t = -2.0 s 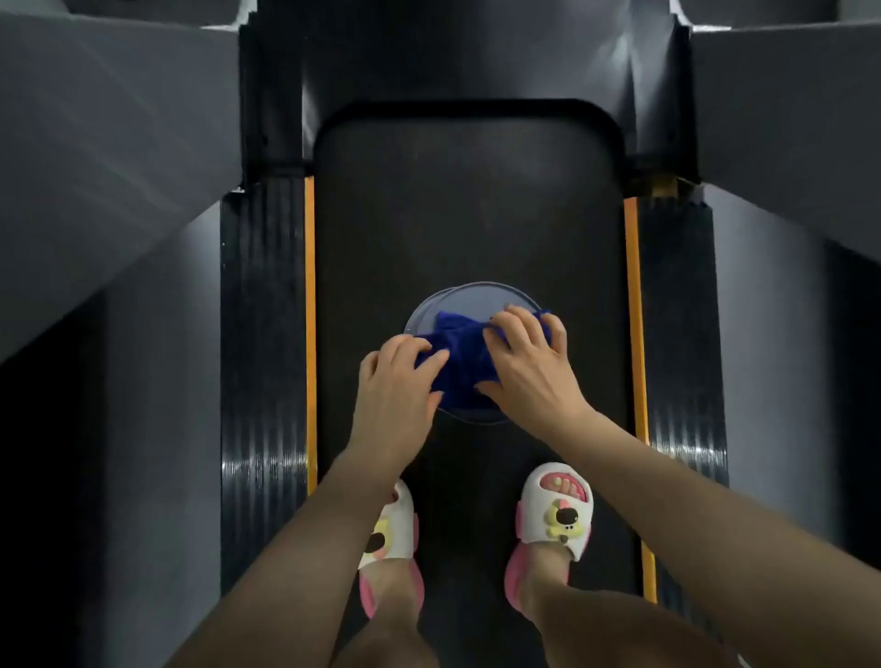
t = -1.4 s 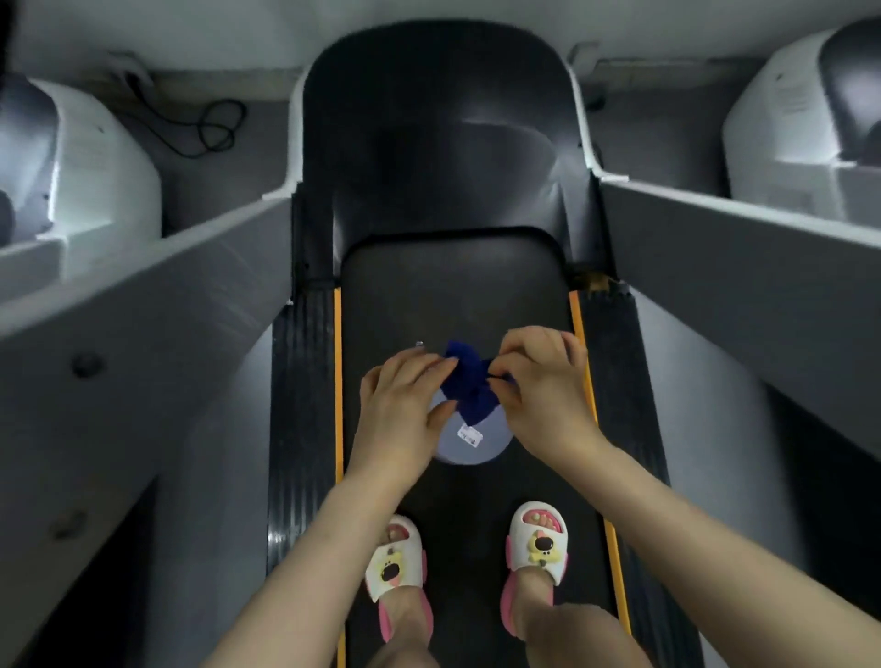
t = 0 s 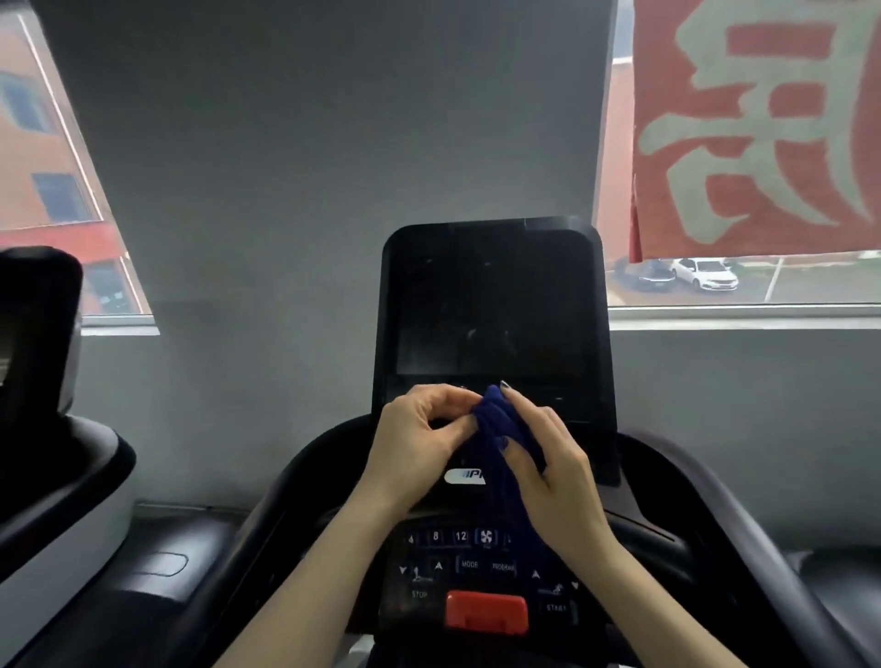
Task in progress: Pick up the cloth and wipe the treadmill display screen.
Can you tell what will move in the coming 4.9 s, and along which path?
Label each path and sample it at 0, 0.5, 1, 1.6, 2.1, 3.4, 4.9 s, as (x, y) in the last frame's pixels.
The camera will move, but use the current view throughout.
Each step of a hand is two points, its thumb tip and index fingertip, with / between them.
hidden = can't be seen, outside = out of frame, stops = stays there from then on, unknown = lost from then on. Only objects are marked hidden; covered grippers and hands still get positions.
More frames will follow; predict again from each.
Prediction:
blue cloth: (501, 434) (473, 314) (454, 279) (425, 251) (416, 256) (403, 260) (413, 265)
left hand: (477, 416)/(485, 401) (403, 315)/(415, 304) (394, 296)/(395, 279) stops
right hand: (503, 436)/(504, 381) (479, 323)/(474, 289) (458, 279)/(462, 259) (426, 257)/(427, 244) (420, 261)/(420, 250) (403, 262)/(404, 262) (413, 272)/(412, 271)

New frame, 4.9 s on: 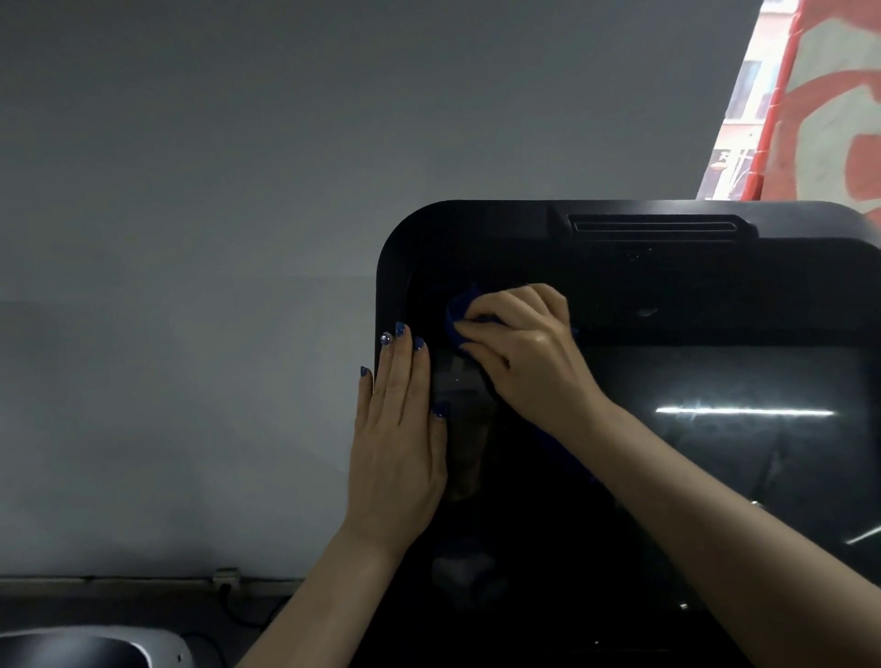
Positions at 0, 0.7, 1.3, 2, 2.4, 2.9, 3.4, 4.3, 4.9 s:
blue cloth: (465, 314) (444, 312) (477, 307) (472, 295) (489, 291) (495, 289) (524, 280) (563, 292) (577, 301)
left hand: (428, 404)/(414, 339) (424, 404)/(409, 341) (422, 407)/(406, 343) (422, 406)/(407, 343) (424, 405)/(407, 343) (426, 403)/(409, 342) (425, 405)/(409, 343) (458, 375)/(450, 326) (465, 381)/(460, 328)
right hand: (468, 334)/(461, 327) (450, 326)/(442, 326) (480, 316)/(470, 296) (477, 304)/(466, 299) (490, 309)/(480, 304) (500, 299)/(502, 298) (529, 295)/(529, 297) (564, 306)/(562, 310) (591, 316)/(574, 313)

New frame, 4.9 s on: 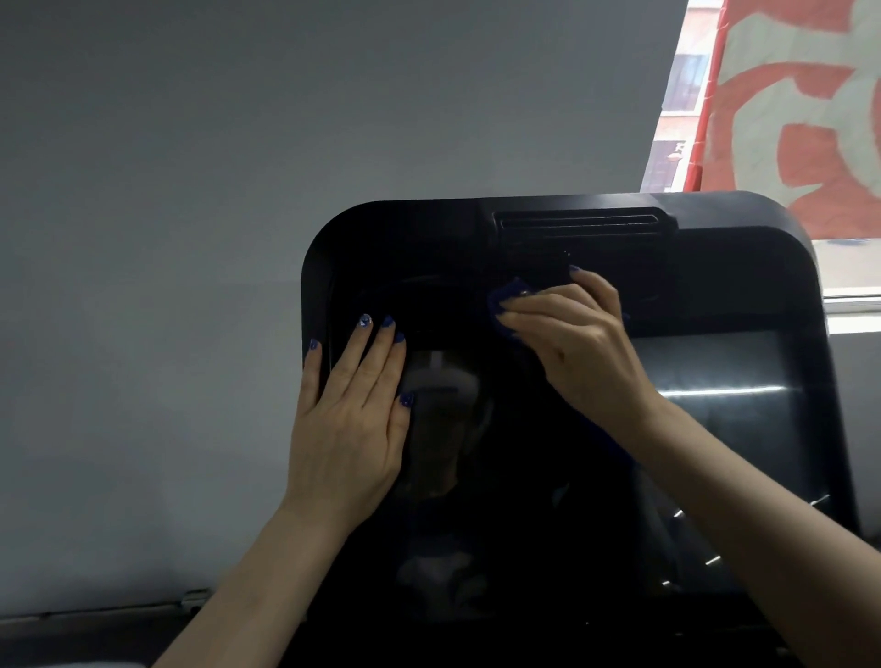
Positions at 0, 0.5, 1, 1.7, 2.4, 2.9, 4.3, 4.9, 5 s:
blue cloth: (507, 299) (512, 299) (518, 303) (522, 291) (564, 297) (587, 299) (568, 282) (677, 281) (674, 278)
left hand: (397, 387)/(391, 333) (400, 385)/(393, 333) (422, 391)/(420, 334) (421, 393)/(419, 338) (481, 387)/(471, 328) (485, 389)/(473, 327) (526, 393)/(514, 325) (544, 386)/(527, 322) (560, 382)/(545, 316)
right hand: (521, 313)/(505, 311) (519, 319)/(510, 313) (527, 325)/(518, 318) (524, 317)/(514, 307) (585, 317)/(568, 308) (602, 318)/(589, 308) (580, 299)/(564, 290) (682, 299)/(669, 288) (677, 299)/(671, 282)

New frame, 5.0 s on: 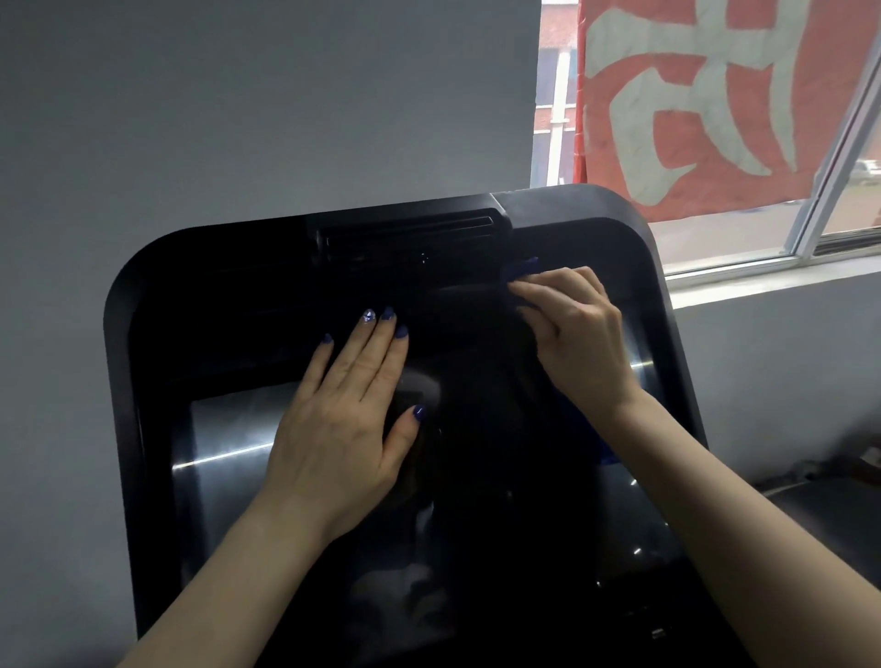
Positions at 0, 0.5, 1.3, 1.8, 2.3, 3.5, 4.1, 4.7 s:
blue cloth: (522, 277) (436, 285) (575, 322) (579, 347) (557, 373) (499, 314) (506, 322) (510, 312)
left hand: (411, 402)/(393, 332) (410, 405)/(400, 338) (441, 397)/(417, 328) (476, 392)/(457, 334) (503, 371)/(513, 354) (395, 376)/(418, 334) (405, 372)/(421, 333) (423, 375)/(418, 330)
right hand: (528, 298)/(519, 282) (446, 291)/(444, 295) (560, 281)/(559, 276) (582, 262)/(596, 245) (583, 317)/(576, 292) (485, 325)/(501, 303) (490, 308)/(485, 288) (498, 295)/(501, 288)

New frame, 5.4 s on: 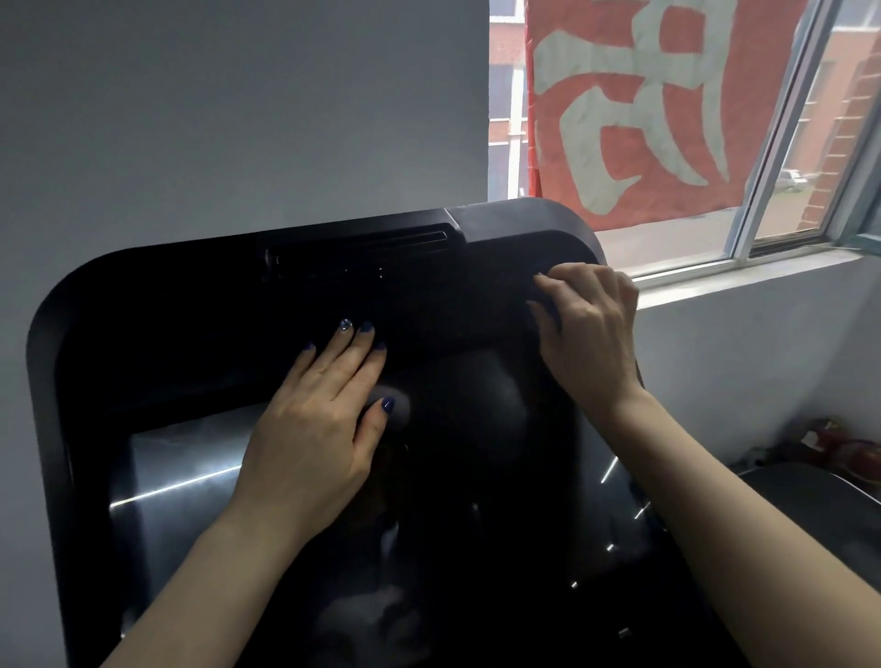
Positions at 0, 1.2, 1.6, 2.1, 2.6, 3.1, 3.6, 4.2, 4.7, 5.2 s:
blue cloth: (545, 306) (569, 352) (560, 364) (564, 365) (559, 366) (549, 373) (533, 372) (499, 373) (485, 367) (448, 387)
left hand: (381, 397)/(378, 346) (381, 403)/(374, 346) (311, 433)/(302, 366) (242, 452)/(219, 387) (223, 463)/(210, 401) (220, 471)/(197, 409) (212, 477)/(194, 413) (211, 482)/(193, 417) (195, 504)/(185, 435) (194, 506)/(185, 437)
right hand: (539, 294)/(545, 278) (558, 339)/(561, 317) (562, 358)/(560, 338) (545, 347)/(551, 346) (539, 361)/(543, 336) (527, 364)/(536, 349) (511, 366)/(518, 350) (485, 359)/(482, 355) (470, 351)/(465, 350) (440, 375)/(435, 371)

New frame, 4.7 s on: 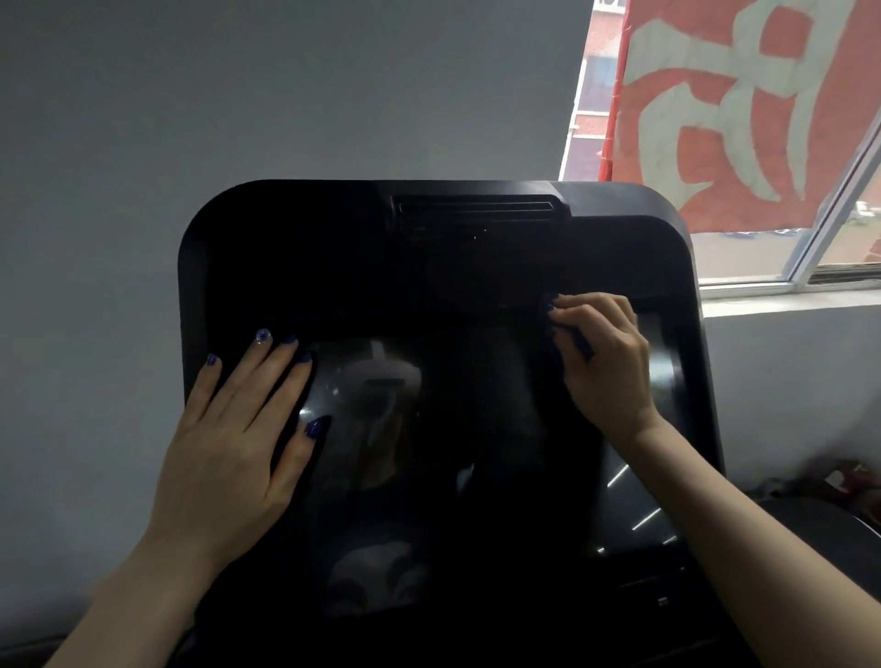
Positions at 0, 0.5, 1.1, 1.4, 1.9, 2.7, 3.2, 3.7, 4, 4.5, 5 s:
blue cloth: (570, 336) (533, 349) (507, 354) (473, 353) (466, 344) (405, 352) (352, 354) (294, 374) (284, 362) (285, 403) (310, 420)
left hand: (308, 413)/(299, 354) (307, 415)/(298, 356) (277, 434)/(262, 370) (279, 433)/(262, 371) (274, 452)/(251, 380) (262, 469)/(243, 393) (258, 480)/(240, 404) (252, 493)/(236, 417) (249, 501)/(230, 425) stops
right hand: (558, 319)/(552, 318) (528, 337)/(522, 333) (495, 342)/(491, 330) (462, 340)/(460, 334) (452, 331)/(447, 330) (399, 343)/(392, 338) (353, 352)/(340, 331) (294, 370)/(278, 360) (281, 359)/(268, 352) (295, 401)/(275, 395) (318, 417)/(303, 411)

